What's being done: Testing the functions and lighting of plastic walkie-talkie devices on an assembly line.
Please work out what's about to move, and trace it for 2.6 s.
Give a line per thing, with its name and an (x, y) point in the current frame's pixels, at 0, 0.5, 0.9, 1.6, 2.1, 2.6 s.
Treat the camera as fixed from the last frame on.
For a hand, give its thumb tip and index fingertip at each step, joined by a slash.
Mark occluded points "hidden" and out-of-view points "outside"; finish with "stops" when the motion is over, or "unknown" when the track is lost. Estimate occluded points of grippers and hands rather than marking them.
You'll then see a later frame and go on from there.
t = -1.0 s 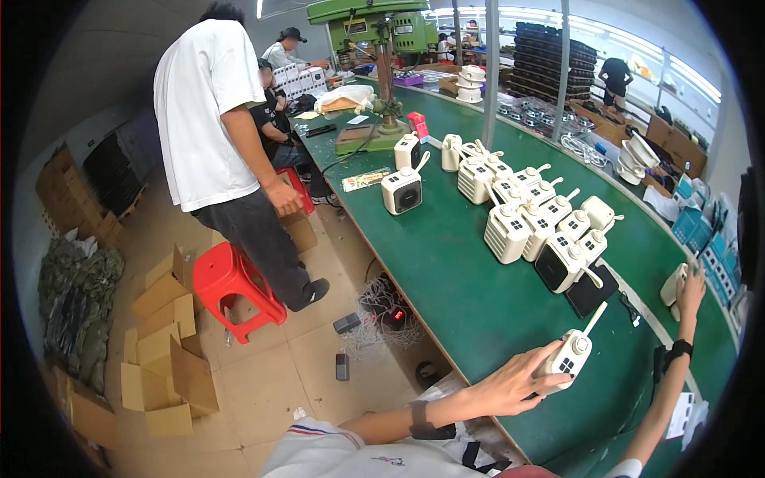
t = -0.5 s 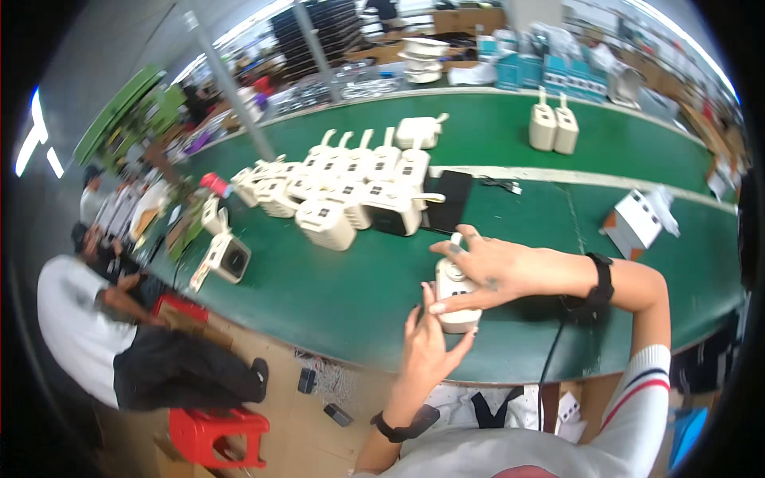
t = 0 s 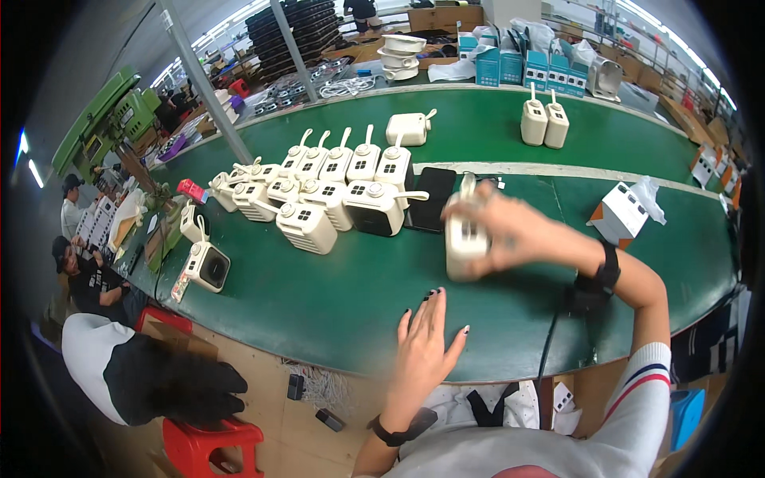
cream walkie-talkie with strap: (466, 240) (470, 125) (484, 147) stops
cream walkie-talkie with black face: (208, 266) (208, 266) (202, 271) (274, 302) (338, 313) (425, 320)
cream walkie-talkie with ribbed grille: (406, 129) (406, 129) (417, 127) (431, 126) (428, 182) (441, 342)
left hand: (462, 331)/(437, 292) (462, 329)/(447, 291) (220, 280)/(186, 270) (312, 311)/(268, 298) (378, 333)/(340, 304) (463, 343)/(441, 313)
right hand: (472, 274)/(450, 215) (502, 132)/(507, 101) (424, 129)/(444, 106) (441, 127)/(462, 97) (487, 167)/(471, 120) (515, 315)/(506, 264)

